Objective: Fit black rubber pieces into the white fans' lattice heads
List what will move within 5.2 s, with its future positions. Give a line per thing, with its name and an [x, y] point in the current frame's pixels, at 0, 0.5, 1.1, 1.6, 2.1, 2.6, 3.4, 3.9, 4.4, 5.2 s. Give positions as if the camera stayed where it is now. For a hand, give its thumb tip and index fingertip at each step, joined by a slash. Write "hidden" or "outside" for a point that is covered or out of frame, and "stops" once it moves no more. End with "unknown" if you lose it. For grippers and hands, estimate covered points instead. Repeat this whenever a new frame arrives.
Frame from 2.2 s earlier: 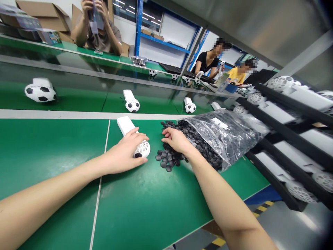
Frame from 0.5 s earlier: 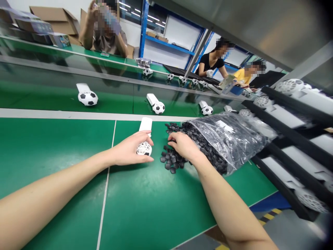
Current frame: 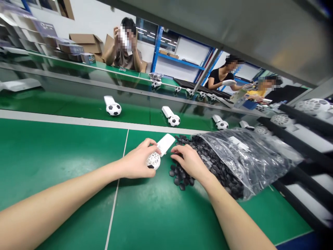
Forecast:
white handheld soccer-ball fan: [160, 151] [161, 153] [163, 153] [163, 151] [164, 155] [165, 155] [108, 105] [118, 108] stops
white handheld soccer-ball fan: [15, 85] [15, 85] [15, 85] [15, 85] [15, 85] [15, 85] [15, 85] [79, 86] [96, 108] [137, 159]
black rubber piece: hidden hidden [174, 158] [169, 161] [157, 163] [159, 162] hidden hidden hidden hidden
left hand: [153, 171]/[162, 157] [150, 171]/[162, 157] [159, 170]/[161, 155] [157, 169]/[160, 154] [154, 170]/[162, 156] [159, 166]/[160, 157] [112, 109]/[109, 106] [78, 98]/[73, 95] unknown
right hand: [173, 155]/[172, 154] [172, 157]/[174, 156] [175, 160]/[176, 162] [169, 164]/[170, 165] [162, 164]/[157, 166] [157, 163]/[161, 161] [169, 154]/[170, 150] [176, 151]/[171, 152] [170, 153]/[165, 152] [155, 165]/[150, 166]

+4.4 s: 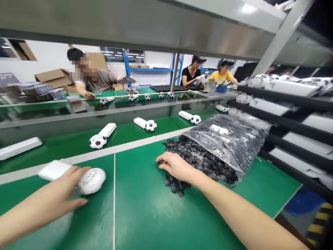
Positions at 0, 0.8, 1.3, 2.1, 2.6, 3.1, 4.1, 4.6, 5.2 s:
white handheld soccer-ball fan: [63, 150] [114, 195] [118, 193] [120, 196] [121, 185] [120, 186] [123, 183] stops
black rubber piece: hidden [142, 184] [142, 183] [144, 185] [135, 181] [135, 182] [134, 183] [134, 187] [135, 186]
black rubber piece: hidden hidden hidden hidden hidden [166, 156] [154, 173] [144, 188] [145, 187]
right hand: [161, 164]/[156, 164] [145, 184]/[141, 187] [145, 183]/[142, 165] [171, 153]/[171, 151] [164, 155]/[164, 152] [167, 158]/[166, 156] [155, 174]/[150, 169] [148, 187]/[143, 192] [145, 190]/[143, 169]

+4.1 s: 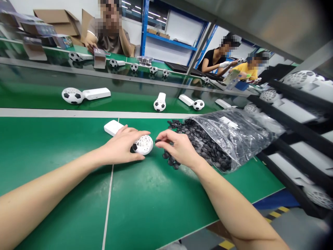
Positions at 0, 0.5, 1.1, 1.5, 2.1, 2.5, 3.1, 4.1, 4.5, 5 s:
white handheld soccer-ball fan: [130, 138] [131, 138] [131, 138] [131, 138] [130, 138] [132, 138] [134, 137] [139, 137] stops
black rubber piece: [157, 142] [145, 151] [145, 152] [146, 150] [145, 150] [145, 152] hidden [133, 150] stops
black rubber piece: hidden hidden hidden hidden hidden hidden hidden [155, 142] [147, 150] [146, 149]
left hand: [144, 157]/[150, 134] [150, 160]/[151, 137] [150, 160]/[148, 140] [151, 157]/[148, 140] [151, 157]/[148, 140] [150, 159]/[149, 139] [150, 157]/[151, 141] [141, 157]/[151, 142] [145, 157]/[151, 142] [148, 154]/[151, 146]
right hand: [158, 143]/[154, 138] [149, 152]/[144, 154] [145, 154]/[146, 136] [146, 151]/[145, 137] [145, 150]/[146, 138] [166, 135]/[166, 133] [167, 145]/[166, 148] [156, 143]/[155, 144] [153, 151]/[145, 152] [147, 150]/[149, 149]

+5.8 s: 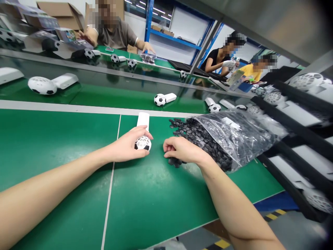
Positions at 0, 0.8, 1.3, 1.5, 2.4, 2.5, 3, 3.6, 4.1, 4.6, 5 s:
white handheld soccer-ball fan: [143, 134] [151, 137] [151, 135] [151, 134] [139, 99] [133, 96] [142, 98] stops
white handheld soccer-ball fan: [53, 84] [53, 84] [53, 84] [53, 84] [53, 84] [53, 84] [96, 84] [148, 132] [148, 133] [147, 136] [150, 136]
black rubber piece: [147, 148] [139, 148] [139, 146] [138, 146] hidden hidden hidden hidden hidden hidden hidden
left hand: [147, 153]/[152, 141] [141, 152]/[154, 137] [149, 147]/[151, 138] [148, 147]/[150, 137] [141, 111]/[140, 103] [136, 100]/[133, 95] [108, 108]/[105, 99] [151, 142]/[144, 134] [151, 145]/[149, 123] [154, 142]/[154, 128] [147, 143]/[151, 127]
right hand: [165, 156]/[167, 155] [156, 146]/[154, 146] [151, 145]/[150, 144] [150, 145]/[152, 143] [169, 140]/[168, 138] [171, 140]/[170, 138] [184, 138]/[177, 139] [179, 140]/[175, 141] [160, 141]/[153, 142] [152, 140]/[155, 127] [168, 139]/[169, 138]

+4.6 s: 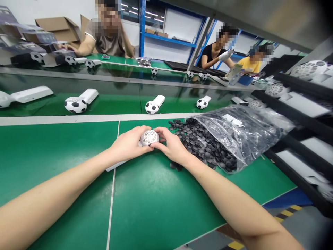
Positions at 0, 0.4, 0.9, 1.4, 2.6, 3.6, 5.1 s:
white handheld soccer-ball fan: [136, 148] [140, 146] [139, 140] [137, 137] [137, 136] [141, 136] [146, 136]
black rubber piece: [150, 144] [150, 146] [141, 149] [140, 146] [141, 148] [138, 149] hidden
black rubber piece: hidden hidden hidden [153, 149] [153, 148] [150, 151] [140, 150]
left hand: [154, 147]/[152, 132] [147, 148]/[150, 131] [136, 145]/[155, 135] [157, 154]/[153, 136] [157, 153]/[152, 136] [154, 157]/[152, 137] [153, 156]/[155, 143]
right hand: [151, 145]/[153, 131] [168, 142]/[169, 141] [171, 140]/[166, 141] [155, 149]/[156, 149] [153, 147]/[157, 140] [175, 134]/[174, 133] [152, 152]/[155, 150]

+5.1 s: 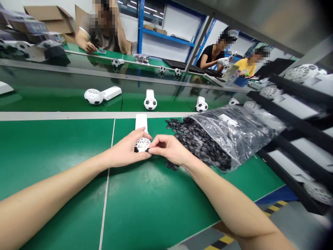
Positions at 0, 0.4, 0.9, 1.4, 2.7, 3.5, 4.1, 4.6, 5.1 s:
white handheld soccer-ball fan: [142, 135] [153, 133] [150, 133] [144, 143] [96, 83] [123, 92] stops
white handheld soccer-ball fan: [102, 95] [102, 95] [102, 95] [102, 95] [102, 95] [152, 104] [142, 140] [138, 144] [132, 154]
black rubber piece: [148, 149] [147, 148] [145, 149] [129, 151] hidden hidden hidden hidden hidden
black rubber piece: hidden hidden hidden hidden hidden hidden hidden [159, 134] [148, 146]
left hand: [149, 155]/[151, 142] [149, 154]/[152, 143] [150, 155]/[151, 143] [132, 157]/[145, 139] [99, 99]/[92, 92] [140, 121]/[142, 111] [150, 154]/[144, 138] [146, 147]/[151, 125] [154, 153]/[151, 132]
right hand: [148, 152]/[151, 150] [147, 151]/[152, 147] [176, 139]/[174, 140] [152, 146]/[149, 146] [178, 133]/[177, 131] [171, 133]/[169, 134] [169, 134]/[166, 133] [162, 135]/[160, 134] [151, 147]/[151, 147]

